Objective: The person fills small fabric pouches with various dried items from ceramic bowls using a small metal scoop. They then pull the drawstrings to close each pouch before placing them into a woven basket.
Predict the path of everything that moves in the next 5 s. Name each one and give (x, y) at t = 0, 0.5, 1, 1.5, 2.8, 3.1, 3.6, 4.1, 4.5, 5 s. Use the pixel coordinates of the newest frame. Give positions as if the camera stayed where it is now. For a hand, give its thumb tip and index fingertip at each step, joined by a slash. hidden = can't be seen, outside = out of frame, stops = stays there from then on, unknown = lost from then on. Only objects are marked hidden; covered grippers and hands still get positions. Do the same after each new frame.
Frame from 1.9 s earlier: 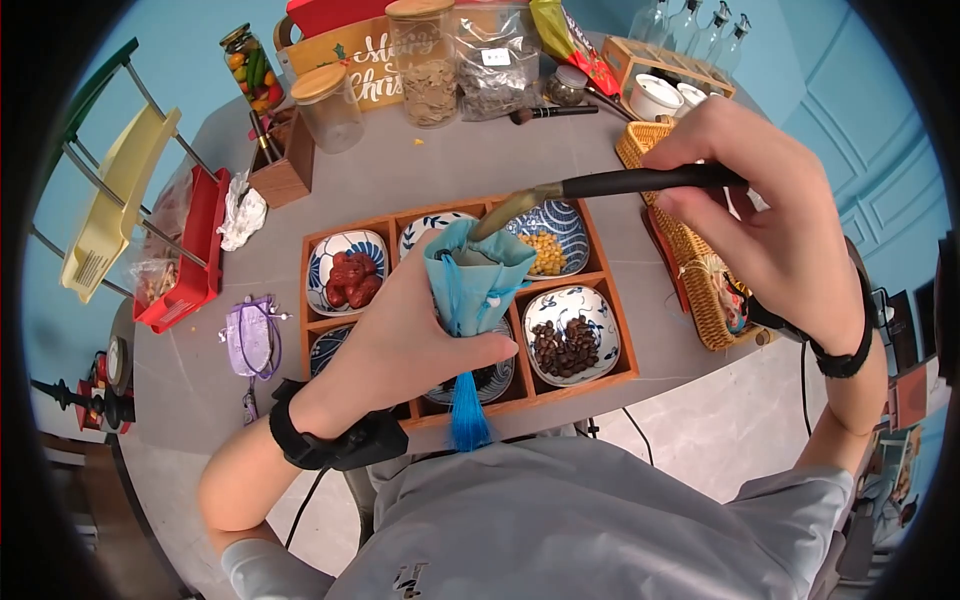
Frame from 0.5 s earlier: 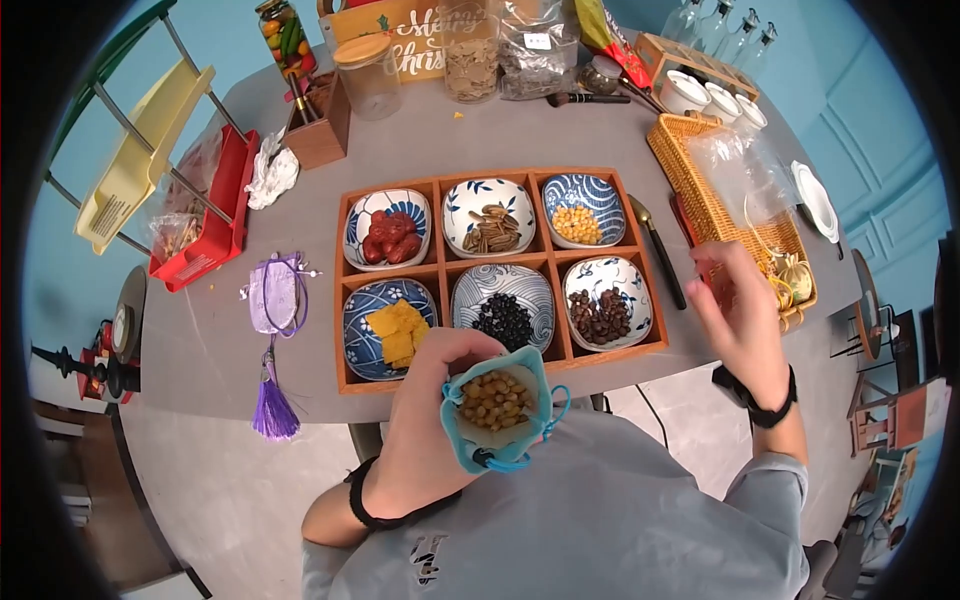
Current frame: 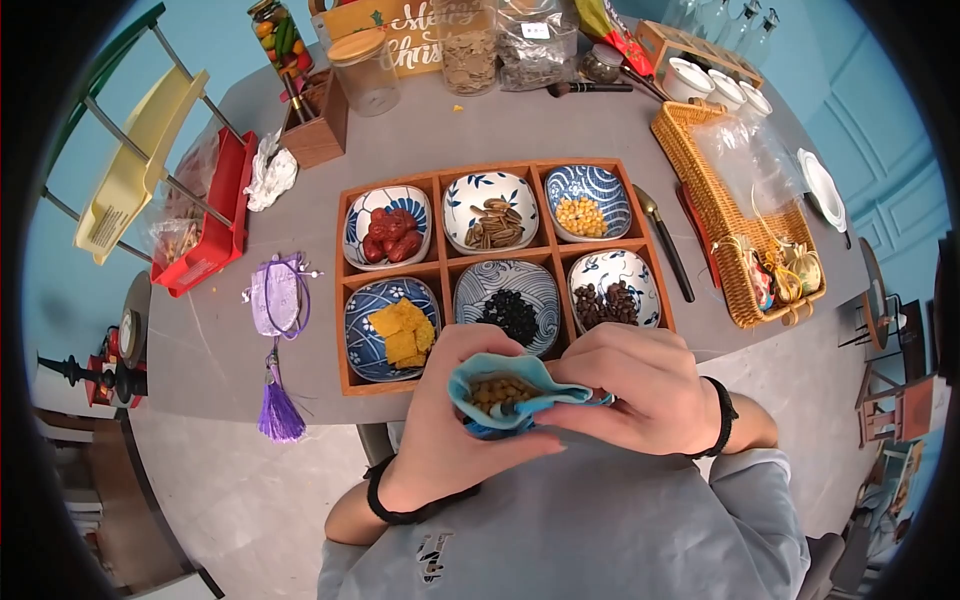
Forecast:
teal drawstring pouch with blue tassel: (502, 394) (527, 414) (508, 417) (508, 397) (557, 413) (767, 190) (798, 155) (775, 205) (776, 212) (777, 213)
left hand: (556, 440)/(515, 347) (482, 416)/(478, 382) (440, 430)/(417, 403) (387, 431)/(362, 405) (494, 385)/(512, 407) (339, 366)/(410, 241) (304, 381)/(356, 333) (256, 378)/(295, 317) (220, 310)/(213, 296) (273, 293)/(260, 266)
right hand: (544, 422)/(558, 376) (559, 425)/(572, 387) (595, 412)/(589, 374) (648, 379)/(658, 355) (578, 439)/(527, 367) (788, 224)/(752, 167) (798, 154)/(788, 153) (781, 206)/(785, 203) (787, 205)/(793, 201) (811, 179)/(812, 173)

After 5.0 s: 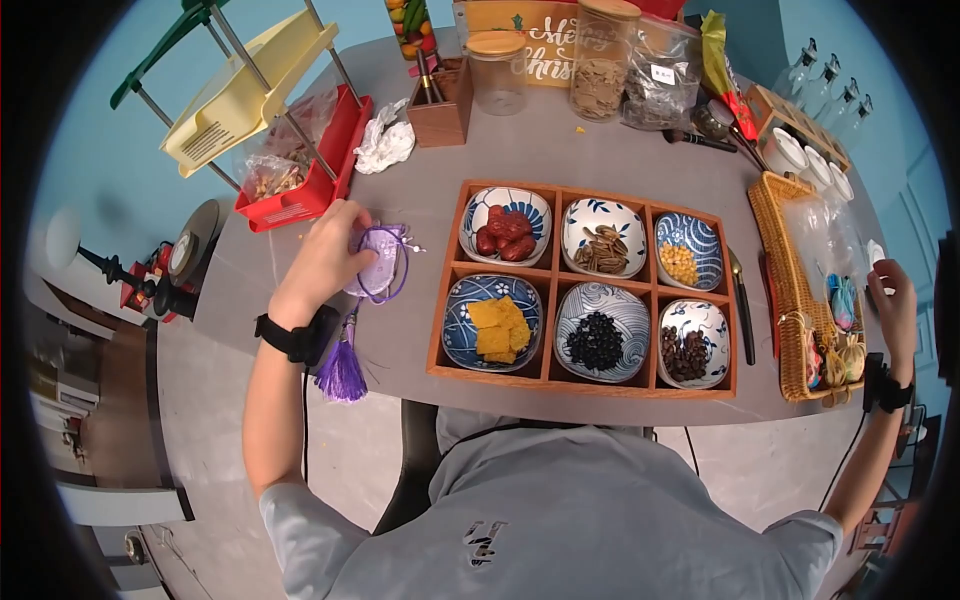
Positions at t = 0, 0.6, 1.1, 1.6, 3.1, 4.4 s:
metal scoop with black handle: (742, 303) (742, 303) (742, 303) (742, 303) (786, 264) (647, 254)
lavender pouch with dark purple tassel: (378, 262) (365, 268) (531, 451) (595, 440) (381, 332) (440, 213)
left hand: (369, 256)/(363, 227) (344, 260)/(340, 242) (493, 501)/(515, 480) (565, 539)/(566, 462) (447, 389)/(391, 265) (461, 257)/(449, 173)
right hand: (875, 274)/(877, 268) (847, 270)/(851, 253) (602, 497)/(572, 491) (650, 462)/(656, 448) (790, 293)/(796, 294) (678, 253)/(688, 259)

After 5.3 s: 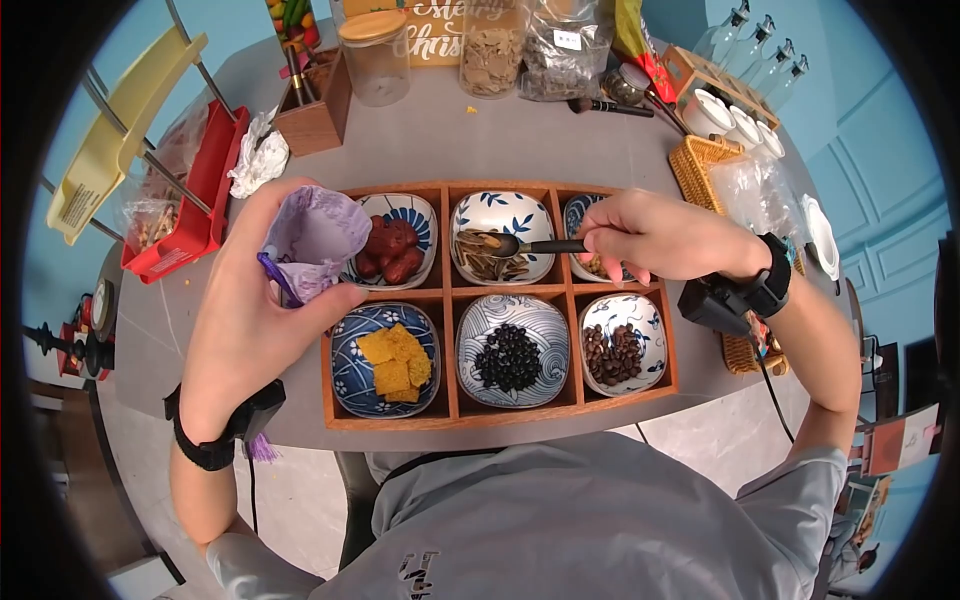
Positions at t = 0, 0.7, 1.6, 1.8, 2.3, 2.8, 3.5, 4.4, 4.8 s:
metal scoop with black handle: (558, 246) (485, 193) (556, 212) (561, 234) (554, 242) (555, 238) (496, 184) (572, 236) (560, 252)
lavender pouch with dark purple tassel: (312, 243) (352, 245) (328, 255) (328, 258) (320, 257) (319, 256) (337, 261) (319, 268) (314, 271)
left hand: (339, 296)/(319, 192) (374, 299)/(359, 197) (350, 307)/(331, 227) (348, 308)/(327, 227) (356, 310)/(328, 223) (354, 311)/(326, 223) (373, 323)/(344, 221) (343, 328)/(326, 244) (344, 329)/(328, 240)
right hand: (595, 241)/(605, 265) (545, 175)/(563, 176) (599, 219)/(589, 201) (603, 227)/(600, 221) (593, 229)/(602, 247) (592, 224)/(602, 244) (564, 156)/(581, 178) (617, 246)/(619, 234) (604, 247)/(607, 258)

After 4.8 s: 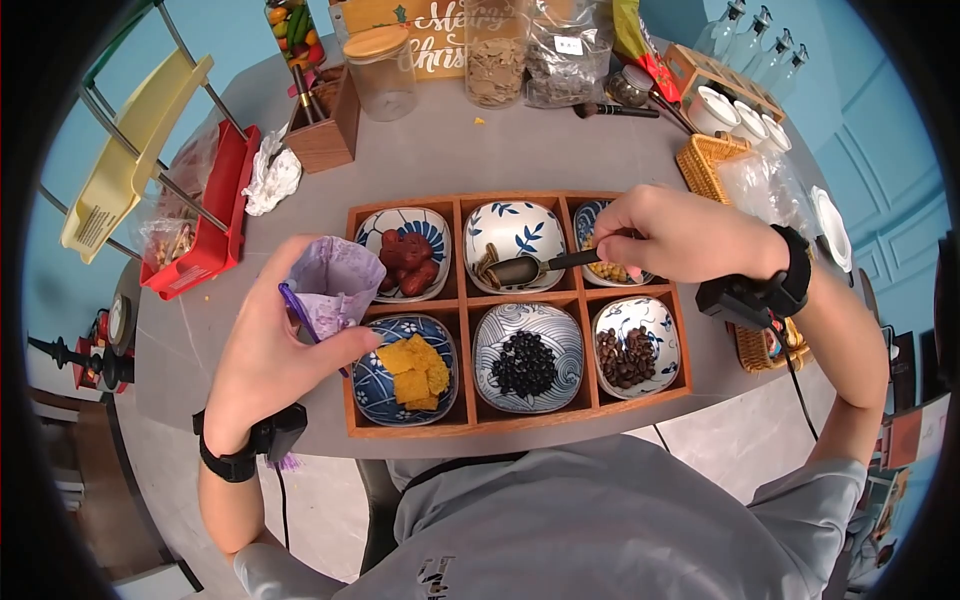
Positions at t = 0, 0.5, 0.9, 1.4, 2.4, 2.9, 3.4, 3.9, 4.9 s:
metal scoop with black handle: (570, 259) (563, 246) (561, 244) (523, 206) (542, 221) (565, 221) (569, 257) (558, 244) (466, 219)
right hand: (612, 252)/(617, 263) (602, 226)/(615, 239) (601, 226)/(610, 242) (594, 181)/(598, 193) (586, 202)/(572, 196) (603, 224)/(606, 210) (606, 242)/(620, 254) (598, 231)/(604, 244) (536, 188)/(548, 194)

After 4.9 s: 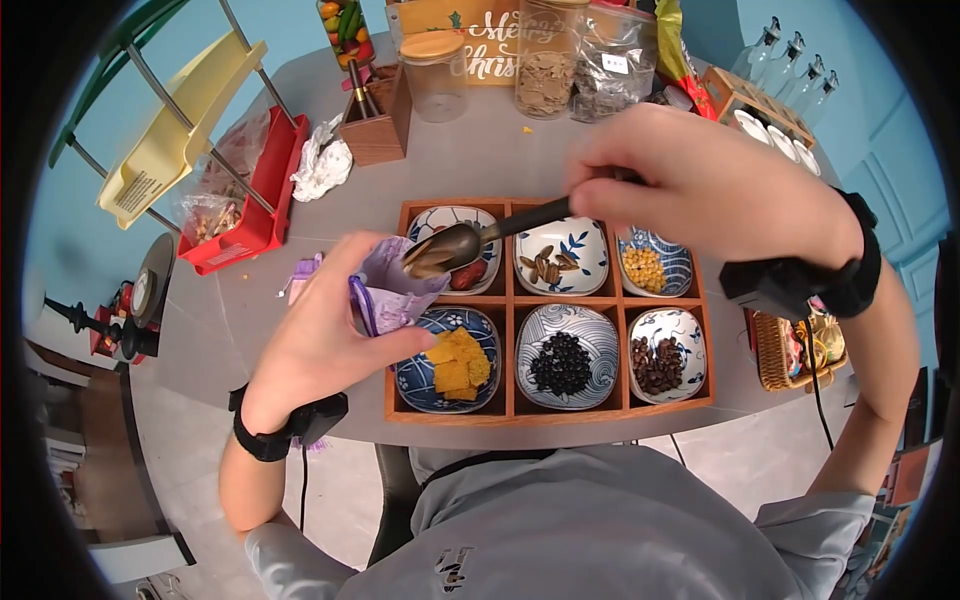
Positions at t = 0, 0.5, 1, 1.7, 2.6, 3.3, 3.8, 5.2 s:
metal scoop with black handle: (530, 219) (617, 209) (608, 236) (613, 245) (607, 261) (515, 230) (639, 233) (604, 260)
lavender pouch with dark purple tassel: (398, 285) (386, 284) (386, 285) (381, 284) (375, 285) (395, 293) (385, 289) (375, 289)
right hand: (595, 197)/(603, 204) (664, 211)/(665, 198) (643, 245)/(649, 235) (657, 259)/(660, 245) (644, 255)/(652, 260) (578, 208)/(593, 193) (681, 223)/(679, 205) (645, 249)/(652, 264)

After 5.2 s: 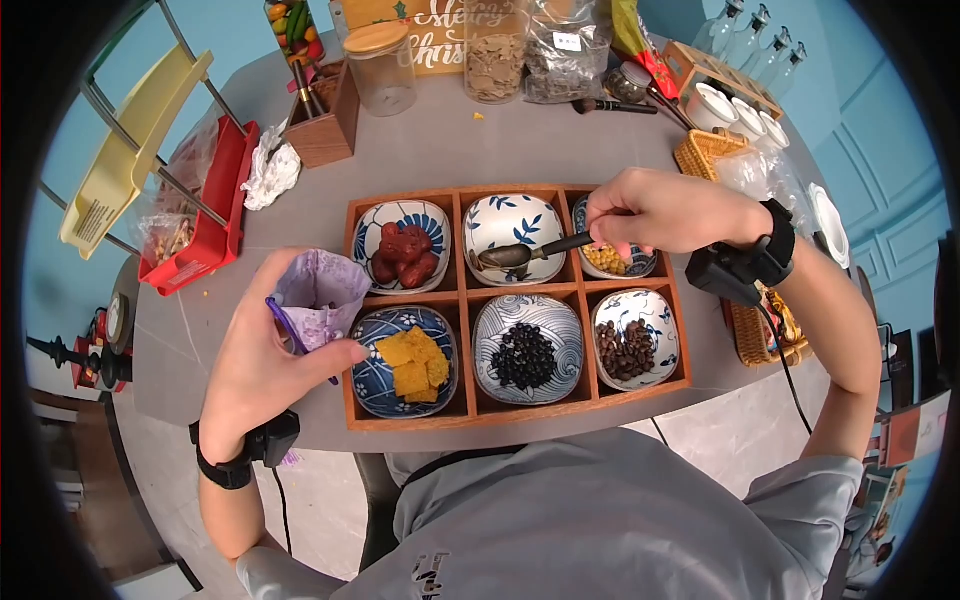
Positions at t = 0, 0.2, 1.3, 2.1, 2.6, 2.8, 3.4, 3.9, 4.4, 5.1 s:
metal scoop with black handle: (561, 244) (561, 238) (559, 238) (543, 193) (428, 164) (546, 155) (547, 191) (564, 244) (562, 229) (543, 203)
right hand: (603, 229)/(613, 245) (599, 225)/(608, 237) (601, 216)/(608, 230) (592, 168)/(608, 191) (507, 149)/(515, 120) (607, 142)/(607, 121) (588, 188)/(592, 170) (605, 238)/(610, 240) (604, 217)/(610, 237) (606, 182)/(616, 203)

